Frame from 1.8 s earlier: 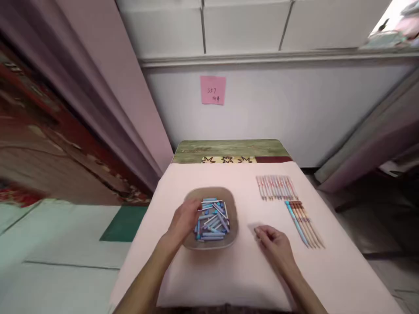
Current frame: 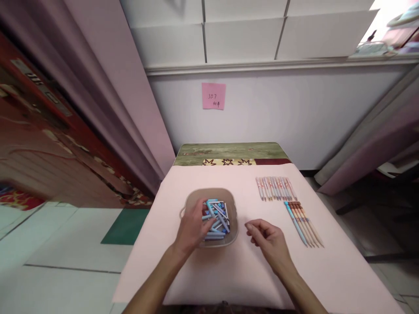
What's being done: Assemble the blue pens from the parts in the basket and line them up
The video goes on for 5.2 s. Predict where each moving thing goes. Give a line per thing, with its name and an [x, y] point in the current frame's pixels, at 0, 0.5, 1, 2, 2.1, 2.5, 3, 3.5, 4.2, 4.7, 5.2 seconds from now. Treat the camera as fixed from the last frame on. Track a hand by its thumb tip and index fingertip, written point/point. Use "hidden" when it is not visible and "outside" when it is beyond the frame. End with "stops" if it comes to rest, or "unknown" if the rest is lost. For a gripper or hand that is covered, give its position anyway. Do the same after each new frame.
short light-blue pen top with turquoise end: hidden [216, 216] [163, 222] [193, 224] [192, 224] [172, 217] [162, 220] [167, 220] [166, 223] stops
left hand: [212, 217]/[209, 200] [214, 230]/[207, 207] [164, 222]/[165, 219] [188, 222]/[195, 218] [194, 226]/[198, 223] [173, 219]/[176, 216] [163, 221]/[165, 219] [169, 221]/[170, 219] [168, 223]/[170, 221] stops
right hand: [248, 226]/[246, 229] [217, 224]/[218, 224] [222, 205]/[220, 208] [197, 232]/[201, 238] [198, 232]/[200, 239] [212, 209]/[211, 219] [203, 212]/[202, 212] [217, 216]/[213, 218] [209, 213]/[205, 213] [198, 220]/[200, 212] [209, 207]/[207, 206]

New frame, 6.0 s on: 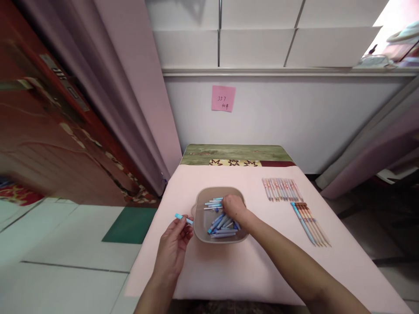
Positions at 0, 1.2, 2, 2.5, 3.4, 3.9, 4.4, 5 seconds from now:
short light-blue pen top with turquoise end: [184, 219] [186, 221] [182, 223] [209, 219] [235, 248] [236, 256] [235, 256] [240, 257]
left hand: [187, 219]/[187, 218] [188, 220]/[189, 219] [184, 223]/[184, 222] [209, 219]/[212, 217] [232, 245]/[234, 241] [234, 251]/[238, 251] [236, 254]/[240, 254] [233, 252]/[236, 252]
right hand: [223, 209]/[224, 203] [222, 219]/[218, 221] [216, 220]/[215, 221] [228, 230]/[227, 226] [247, 260]/[243, 255] [248, 264]/[242, 262] [246, 265]/[241, 257] [253, 267]/[250, 261]

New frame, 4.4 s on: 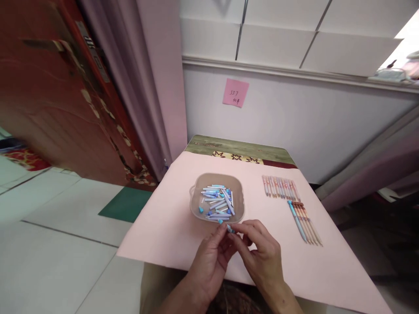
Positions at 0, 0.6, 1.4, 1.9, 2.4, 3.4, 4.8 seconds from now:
short light-blue pen top with turquoise end: [227, 226] [230, 228] hidden hidden hidden [184, 202] [221, 216]
left hand: [227, 225]/[231, 226] [224, 226]/[227, 226] [214, 214]/[212, 212] [178, 200]/[177, 199] [179, 204]/[179, 203] [180, 204]/[182, 202] [223, 217]/[224, 216]
right hand: [236, 235]/[232, 227] [242, 236]/[241, 229] [219, 222]/[214, 222] [221, 199]/[219, 201] [203, 200]/[206, 198] [216, 197]/[215, 199] [236, 224]/[231, 222]

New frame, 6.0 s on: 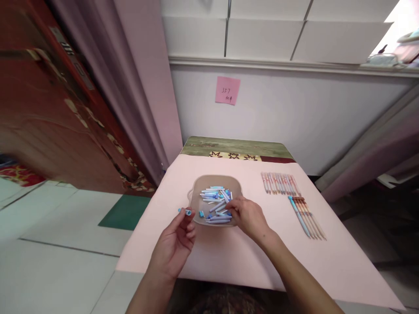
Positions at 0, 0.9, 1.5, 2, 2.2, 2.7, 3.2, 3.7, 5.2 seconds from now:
short light-blue pen top with turquoise end: [185, 212] [182, 204] [181, 201] [190, 191] [197, 188] [194, 185] [192, 187] [202, 188] [191, 182]
left hand: [186, 211]/[187, 208] [184, 204]/[184, 202] [184, 202]/[184, 199] [192, 192]/[193, 190] [198, 189]/[199, 188] [195, 185]/[196, 184] [194, 186]/[194, 185] [202, 188]/[203, 188] [196, 185]/[196, 184]
right hand: [233, 209]/[227, 211] [210, 213]/[207, 216] [215, 198]/[215, 198] [238, 184]/[236, 194] [233, 186]/[231, 194] [222, 192]/[220, 196] [211, 197]/[214, 191] [219, 192]/[220, 195] [244, 190]/[240, 185]

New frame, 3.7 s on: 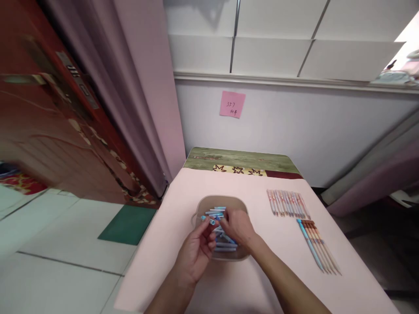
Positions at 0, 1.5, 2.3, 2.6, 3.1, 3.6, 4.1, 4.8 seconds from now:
short light-blue pen top with turquoise end: [209, 220] [198, 215] [196, 221] [208, 229] [198, 220] [217, 224] [211, 221] [197, 218]
thin white pen refill: hidden hidden hidden [225, 217] [248, 214] [245, 233] [246, 237] [238, 224]
left hand: [209, 219]/[210, 220] [203, 218]/[203, 218] [197, 222]/[202, 218] [207, 228]/[214, 224] [200, 223]/[201, 220] [216, 224]/[219, 221] [210, 223]/[212, 219] [198, 220]/[200, 216]
right hand: [226, 219]/[226, 221] [256, 227]/[250, 220] [231, 228]/[228, 231] [227, 223]/[227, 223] [246, 218]/[246, 221] [245, 233]/[243, 219] [247, 237]/[242, 231] [241, 231]/[238, 230]

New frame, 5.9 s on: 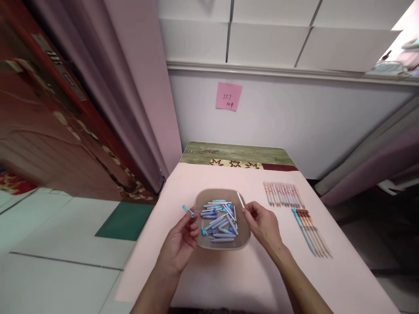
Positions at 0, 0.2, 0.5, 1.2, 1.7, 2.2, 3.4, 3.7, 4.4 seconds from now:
short light-blue pen top with turquoise end: [189, 211] [194, 212] [194, 214] [200, 216] [202, 219] [191, 219] [173, 218] [173, 217] [187, 216]
thin white pen refill: [242, 202] [236, 206] [233, 210] [220, 225] [216, 225] [210, 222] [193, 216] [193, 215] [207, 218]
pale blue pen barrel: hidden hidden hidden hidden hidden hidden hidden [232, 204] [240, 222]
left hand: [191, 214]/[193, 209] [196, 216]/[198, 211] [195, 217]/[197, 213] [200, 218]/[204, 215] [209, 223]/[211, 219] [199, 221]/[198, 216] [181, 220]/[180, 215] [182, 219]/[182, 214] [195, 218]/[195, 213]
right hand: [244, 210]/[246, 215] [242, 212]/[243, 217] [241, 214]/[240, 218] [233, 232]/[229, 231] [226, 230]/[223, 230] [228, 220]/[226, 215] [220, 224]/[216, 221] [238, 212]/[234, 211] [246, 226]/[239, 222]

